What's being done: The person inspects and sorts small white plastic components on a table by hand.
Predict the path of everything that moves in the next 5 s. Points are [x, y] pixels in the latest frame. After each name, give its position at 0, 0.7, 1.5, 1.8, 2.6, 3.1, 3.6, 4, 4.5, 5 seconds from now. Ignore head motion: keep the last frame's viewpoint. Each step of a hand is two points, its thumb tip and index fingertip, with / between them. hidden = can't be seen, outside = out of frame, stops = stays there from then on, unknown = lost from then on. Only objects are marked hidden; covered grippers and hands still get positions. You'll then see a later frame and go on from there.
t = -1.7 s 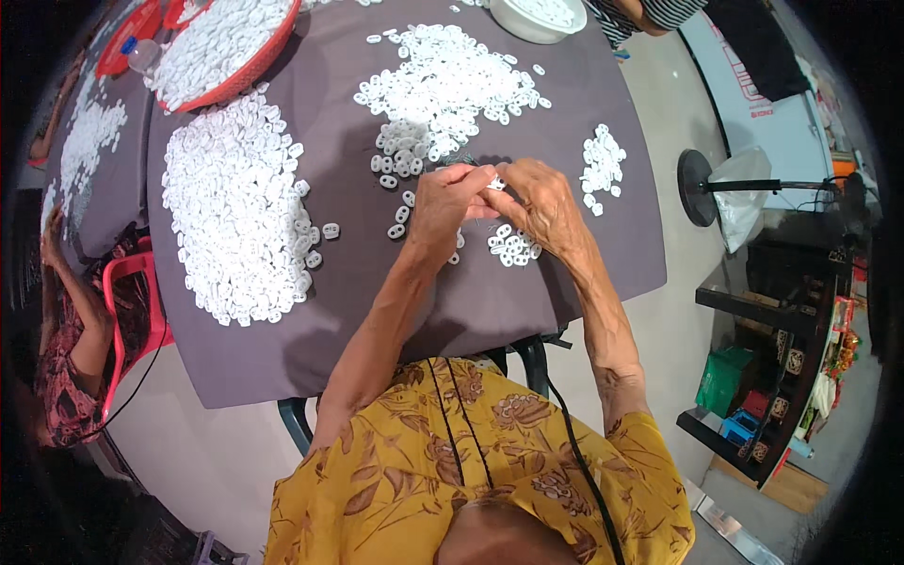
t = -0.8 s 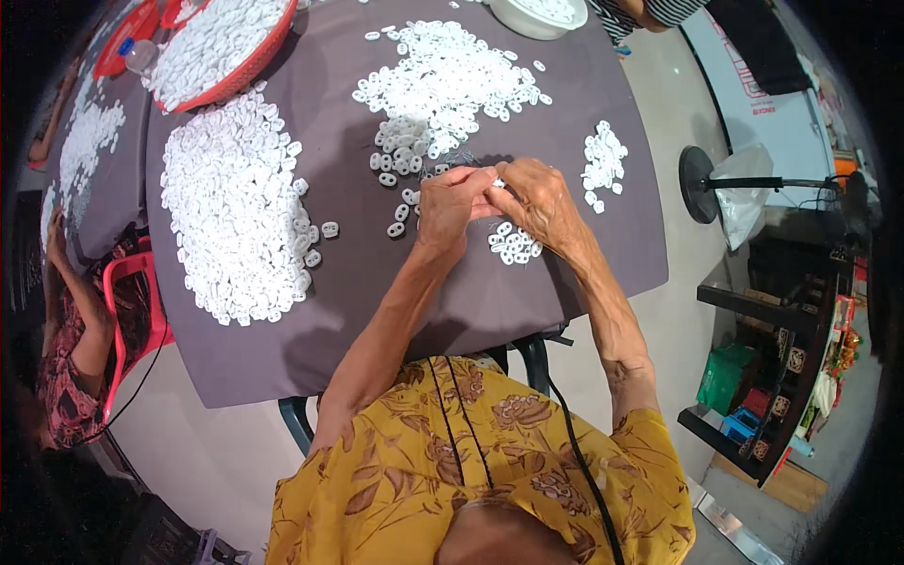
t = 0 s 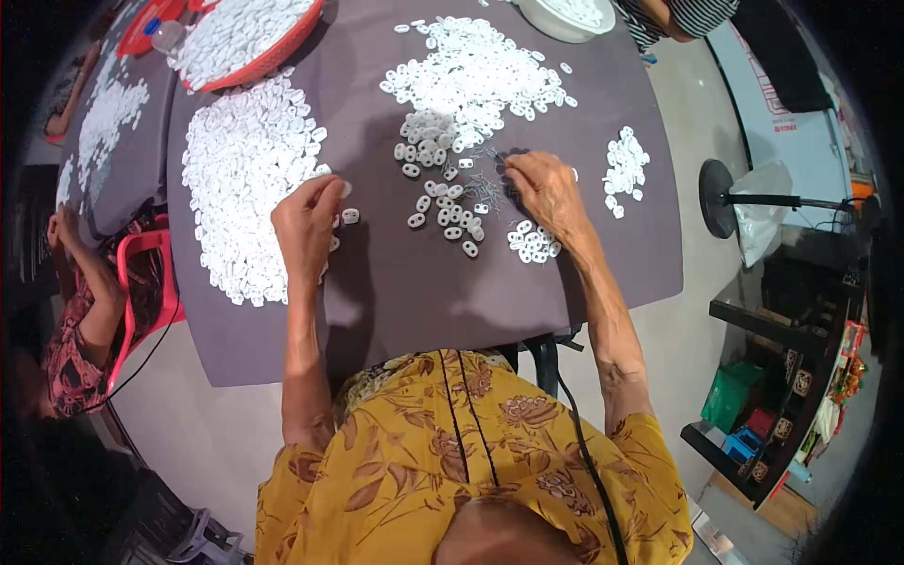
white oval plastic component: hidden [470, 196] [465, 196] [466, 173] [526, 151] [532, 160] stops
small metal wire spring: hidden hidden hidden [498, 161] [537, 152] [542, 161] [538, 164] stops
left hand: [338, 185]/[341, 182] [459, 200]/[463, 194] [463, 196]/[464, 192] [469, 173]/[469, 172] [529, 156]/[531, 146] [532, 164]/[535, 151] [527, 170]/[532, 154] [526, 169]/[531, 156] [527, 163]/[528, 150] [526, 165]/[532, 165]
right hand: [510, 170]/[511, 163] [480, 200]/[480, 197] [505, 169]/[500, 167] [509, 167]/[510, 164] [546, 161]/[542, 154] [552, 168]/[549, 164] [547, 169]/[544, 165] [546, 167]/[543, 163] [549, 165]/[545, 158] [552, 171]/[547, 166]

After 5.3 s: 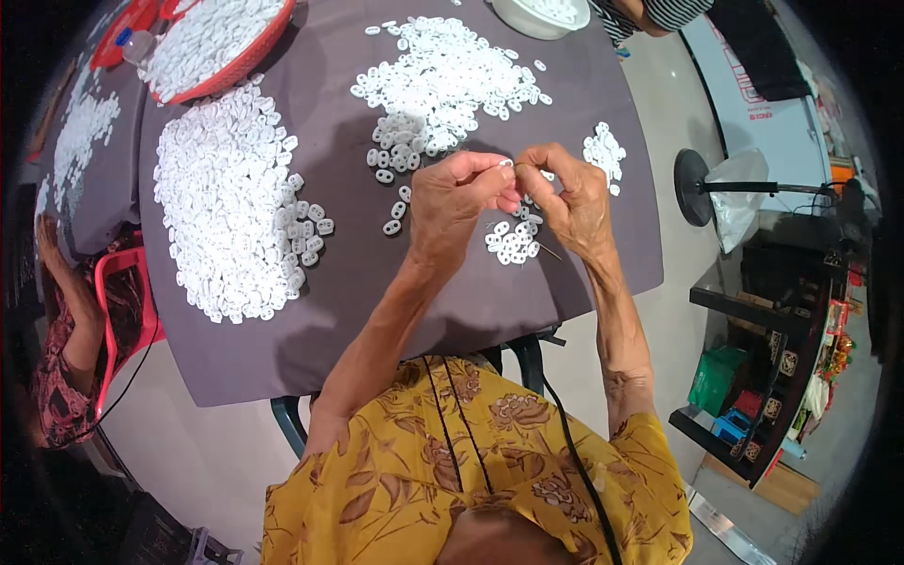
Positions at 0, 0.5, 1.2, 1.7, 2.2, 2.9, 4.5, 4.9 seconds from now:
white oval plastic component: [506, 164] [486, 152] [488, 152] [481, 158] [445, 145] [473, 158] [493, 154] [489, 154]
small metal wire spring: [514, 165] [507, 158] [498, 148] [485, 157] hidden hidden hidden hidden
left hand: [507, 168]/[512, 168] [479, 150]/[487, 151] [479, 151]/[487, 150] [474, 155]/[477, 155] [437, 143]/[442, 141] [465, 149]/[471, 151] [491, 155]/[498, 156] [491, 156]/[496, 157]
right hand: [527, 168]/[528, 168] [512, 167]/[509, 161] [513, 155]/[508, 150] [502, 165]/[500, 162] [526, 183]/[528, 169] [517, 149]/[508, 140] [522, 145]/[514, 125] [516, 149]/[510, 134]

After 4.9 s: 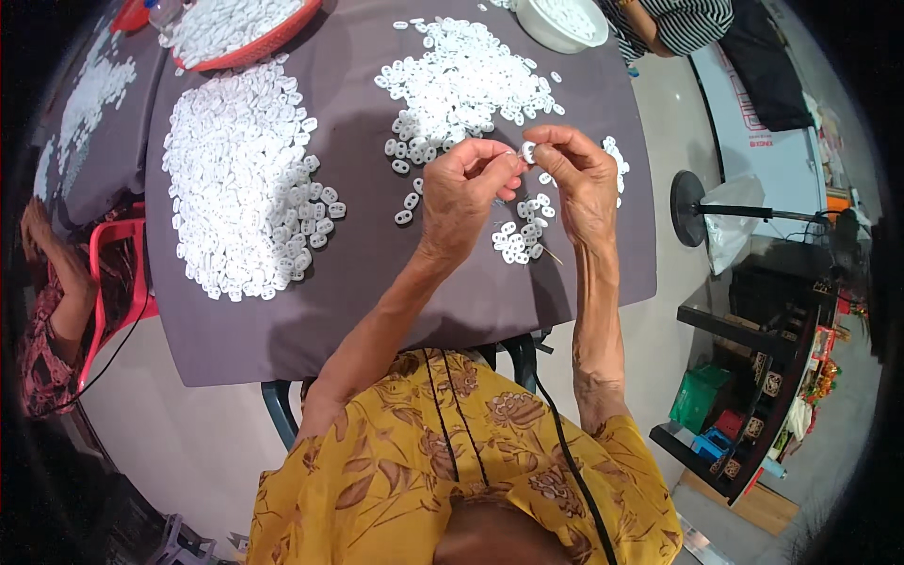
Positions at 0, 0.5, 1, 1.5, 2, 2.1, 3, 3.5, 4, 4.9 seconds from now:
white oval plastic component: [510, 154] [512, 155] [512, 157] [510, 157] [515, 160] [515, 159] [507, 160] [513, 173] stops
white two-hole plastic cap: [528, 151] [526, 154] [518, 155] [515, 151] [518, 155] [518, 153] [508, 159] [514, 173] [518, 173] [521, 177]
left hand: [512, 156]/[515, 158] [513, 158]/[515, 158] [512, 159]/[513, 157] [503, 153]/[508, 151] [509, 159]/[513, 154] [509, 157]/[514, 152] [498, 153]/[505, 158] [508, 157]/[514, 169] [509, 160]/[515, 170] [510, 163]/[515, 176]
right hand: [535, 152]/[531, 138] [533, 153]/[527, 140] [527, 156]/[521, 146] [530, 156]/[528, 141] [527, 161]/[524, 149] [527, 160]/[523, 148] [507, 173]/[516, 145] [505, 183]/[514, 157] [508, 184]/[522, 163] [508, 189]/[524, 170]

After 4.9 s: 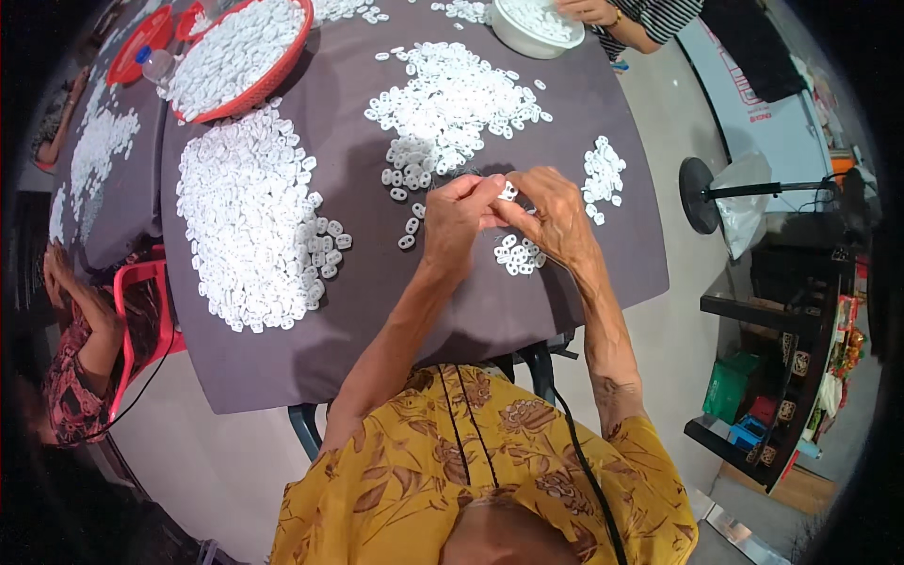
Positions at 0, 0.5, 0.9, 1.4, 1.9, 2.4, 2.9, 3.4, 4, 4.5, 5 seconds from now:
white oval plastic component: [507, 191] [505, 193] [505, 195] [403, 176] hidden hidden hidden hidden hidden hidden hidden
white two-hole plastic cap: [508, 191] [507, 193] [506, 195] [403, 176] hidden hidden hidden hidden hidden hidden hidden
left hand: [496, 179]/[503, 191] [496, 183]/[504, 193] [497, 183]/[503, 193] [389, 172]/[397, 171] [269, 240]/[260, 236] [438, 225]/[435, 212] [451, 217]/[449, 204] [465, 220]/[464, 211] [492, 216]/[494, 214] [488, 192]/[492, 195] [515, 286]/[519, 276]
right hand: [498, 204]/[511, 184] [499, 206]/[512, 191] [497, 206]/[516, 195] [525, 185]/[531, 174] [481, 209]/[480, 204] [478, 210]/[478, 208] [495, 203]/[490, 194] [491, 213]/[494, 211] [503, 199]/[499, 203] [505, 192]/[502, 189] [573, 211]/[568, 213]

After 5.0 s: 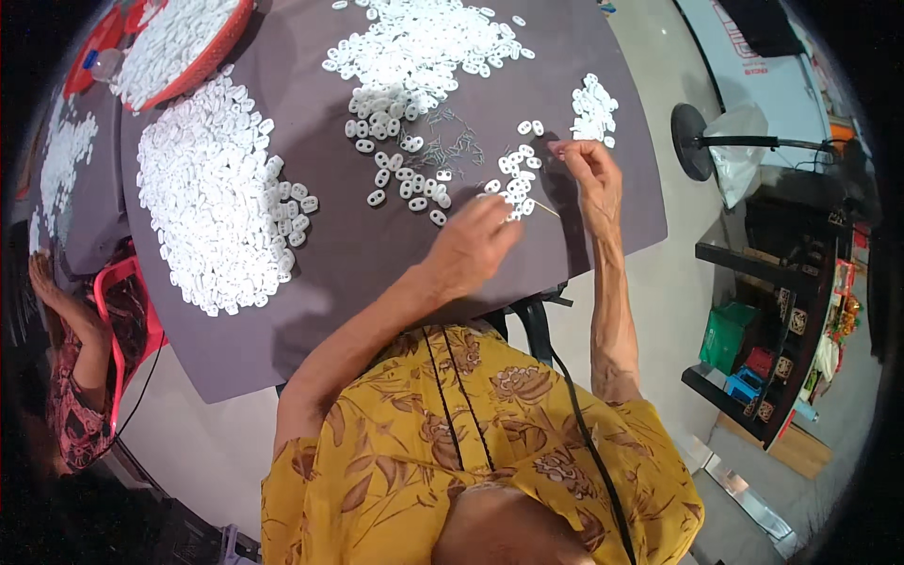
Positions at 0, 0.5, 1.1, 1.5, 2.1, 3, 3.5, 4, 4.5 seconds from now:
left hand: [503, 236]/[508, 226] [509, 234]/[517, 216] [504, 184]/[504, 175] [507, 178]/[504, 172] [511, 215]/[510, 210] [493, 193]/[490, 191] [504, 196]/[504, 190] [430, 119]/[418, 93] [414, 118]/[403, 102]
right hand: [564, 153]/[559, 156] [545, 166]/[539, 165] [557, 166]/[551, 165] [551, 166]/[544, 166] [555, 165]/[550, 164] [551, 162]/[546, 161] [548, 163]/[545, 162] [511, 108]/[504, 109] [498, 89]/[494, 87]

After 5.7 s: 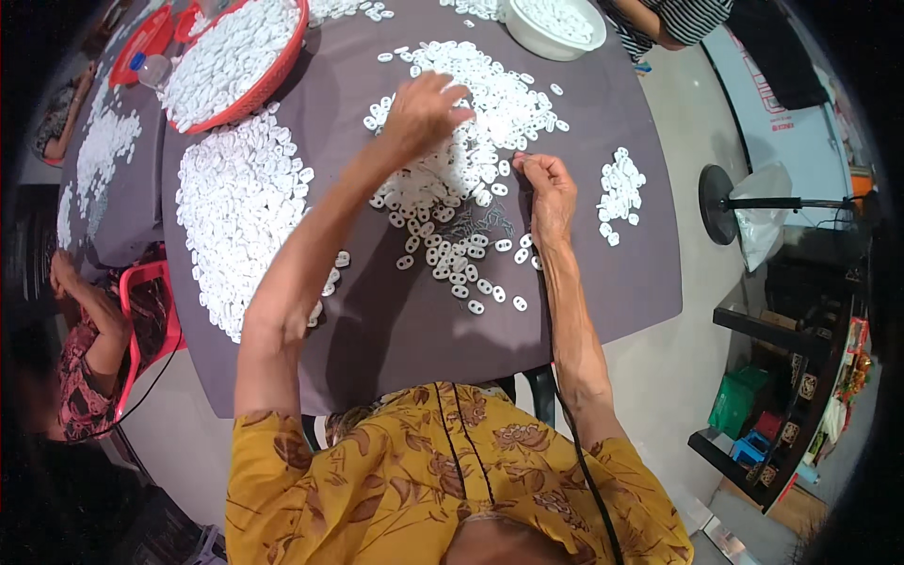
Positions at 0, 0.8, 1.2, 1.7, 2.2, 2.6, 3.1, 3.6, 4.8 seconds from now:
left hand: [469, 118]/[465, 94] [485, 132]/[469, 118] [478, 181]/[463, 170] [451, 116]/[446, 106] [438, 136]/[444, 115] [450, 135]/[455, 124] [461, 204]/[471, 192] [406, 66]/[404, 63] [471, 41]/[452, 23]

